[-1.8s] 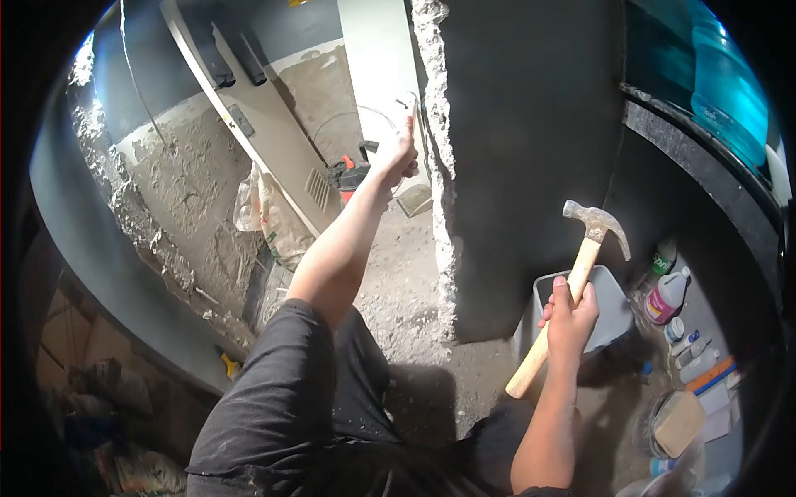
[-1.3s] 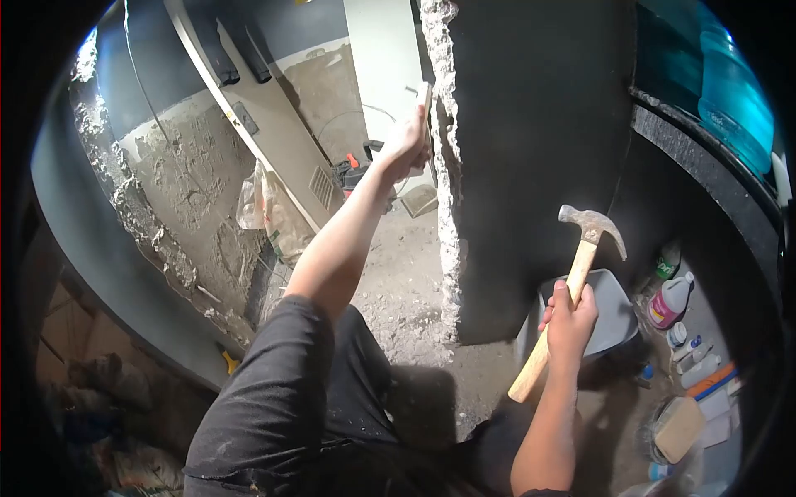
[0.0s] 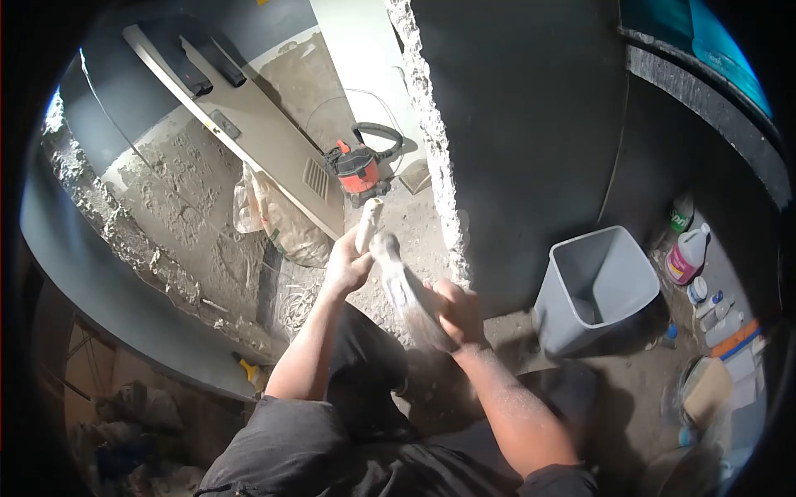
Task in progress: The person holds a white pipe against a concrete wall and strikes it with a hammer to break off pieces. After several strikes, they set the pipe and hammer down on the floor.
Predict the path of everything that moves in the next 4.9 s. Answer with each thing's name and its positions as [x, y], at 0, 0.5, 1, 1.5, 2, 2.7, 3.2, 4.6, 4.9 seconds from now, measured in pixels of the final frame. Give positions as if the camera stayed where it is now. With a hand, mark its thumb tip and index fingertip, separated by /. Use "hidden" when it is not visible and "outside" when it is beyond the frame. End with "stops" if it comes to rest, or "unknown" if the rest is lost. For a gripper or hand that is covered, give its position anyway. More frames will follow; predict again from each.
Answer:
claw hammer with wooden handle: [417, 304] [419, 272] [432, 267] [462, 323] [458, 349] [452, 256] [459, 235] [489, 251] [494, 257]
short white pipe: [366, 231] [372, 232] [383, 232] [377, 152] [422, 189] [411, 183] [408, 193] [447, 191] [437, 188]
left hand: [376, 250]/[378, 229] [386, 255]/[386, 240] [395, 253]/[391, 245] [382, 162]/[391, 154] [420, 200]/[418, 185] [409, 197]/[409, 190] [407, 210]/[406, 201] [440, 210]/[435, 191] [430, 210]/[420, 186]
right hand: [422, 297]/[434, 301] [428, 286]/[438, 293] [432, 285]/[439, 290] [453, 328]/[461, 327] [453, 355]/[459, 355] [428, 271]/[436, 260] [444, 251]/[449, 265] [477, 264]/[469, 257] [483, 273]/[472, 254]

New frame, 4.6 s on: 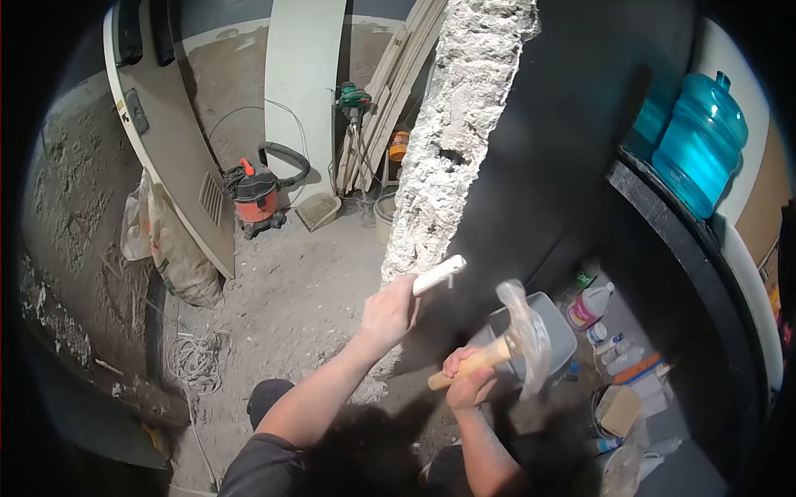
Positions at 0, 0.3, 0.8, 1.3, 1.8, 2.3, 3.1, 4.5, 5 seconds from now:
claw hammer with wooden handle: [494, 354] [503, 362] [472, 338] [484, 348] [459, 367] [473, 361] [463, 369] [450, 370] [447, 343]
short white pipe: [430, 278] [427, 278] [412, 289] [372, 264] [397, 277] [404, 268] [403, 266] [398, 262] [401, 250]
left hand: [419, 298]/[418, 278] [414, 301]/[408, 273] [411, 306]/[401, 282] [366, 283]/[375, 277] [399, 285]/[396, 286] [403, 281]/[400, 284] [403, 282]/[396, 280] [395, 284]/[383, 274] [396, 274]/[388, 264]
right hand: [492, 371]/[463, 355] [502, 380]/[470, 355] [476, 345]/[453, 350] [472, 356]/[456, 349] [426, 373]/[429, 381] [432, 350]/[439, 356] [419, 348]/[421, 353] [413, 355]/[415, 366] [412, 338]/[414, 351]

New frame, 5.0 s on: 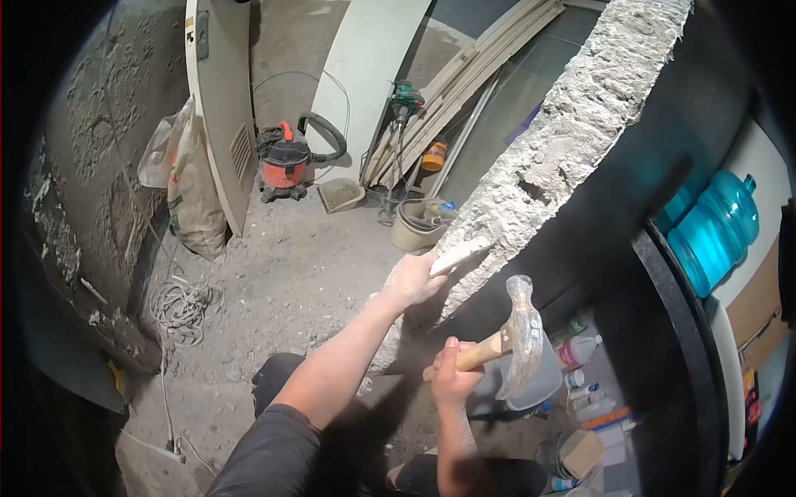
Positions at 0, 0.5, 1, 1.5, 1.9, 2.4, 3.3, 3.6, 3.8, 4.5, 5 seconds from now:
claw hammer with wooden handle: [483, 352] [463, 330] [484, 342] [474, 329] [501, 376] [519, 379] [540, 372] [529, 308] [552, 298] [503, 272] [528, 273]
short white pipe: [453, 257] [454, 256] [457, 257] [454, 253] [461, 277] [457, 269] [455, 260] [438, 235] [444, 240] [449, 243] [453, 242]
left hand: [442, 278]/[435, 267] [443, 279]/[435, 269] [446, 280]/[438, 271] [445, 276]/[438, 270] [450, 301]/[441, 293] [448, 291]/[439, 282] [459, 283]/[449, 283] [433, 249]/[433, 261] [439, 249]/[438, 265] [453, 251]/[442, 263] [453, 249]/[440, 265]
right hand: [452, 340]/[449, 353] [448, 324]/[456, 324] [454, 338]/[451, 351] [446, 335]/[441, 349] [465, 359]/[465, 369] [472, 345]/[469, 355] [483, 355]/[484, 367] [524, 332]/[503, 340] [542, 326]/[525, 327] [500, 303]/[512, 310] [516, 300]/[528, 305]

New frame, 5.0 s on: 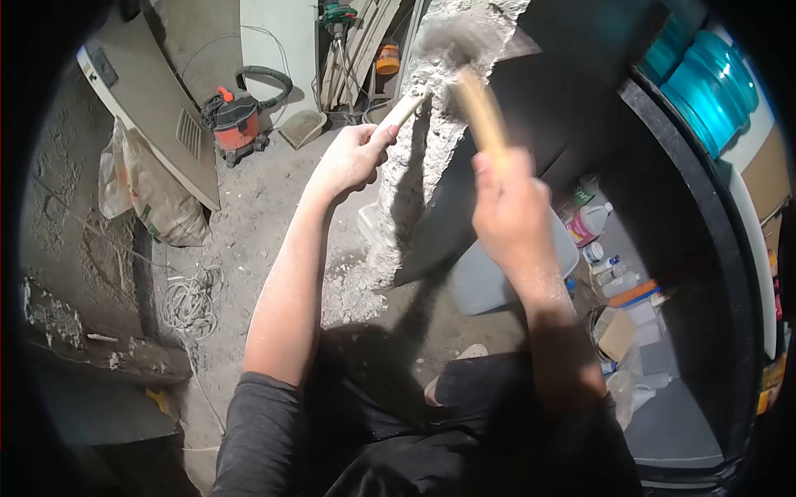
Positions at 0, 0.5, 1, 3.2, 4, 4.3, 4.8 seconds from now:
claw hammer with wooden handle: [486, 124] [577, 139] [526, 142] [352, 260] [384, 313] [398, 359] [377, 342]
short white pipe: [394, 119] [372, 110] [396, 125] [349, 177] [319, 245] [356, 338] [355, 323]
left hand: [396, 126]/[389, 150] [363, 123]/[373, 140] [394, 136]/[389, 151] [339, 220]/[311, 186] [328, 259]/[324, 265] [351, 339]/[346, 343] [377, 305]/[361, 284]
right hand: [481, 160]/[499, 164] [546, 184]/[549, 194] [504, 190]/[507, 191] [374, 248]/[374, 236] [366, 317]/[367, 319] [381, 354]/[386, 355] [383, 349]/[393, 337]

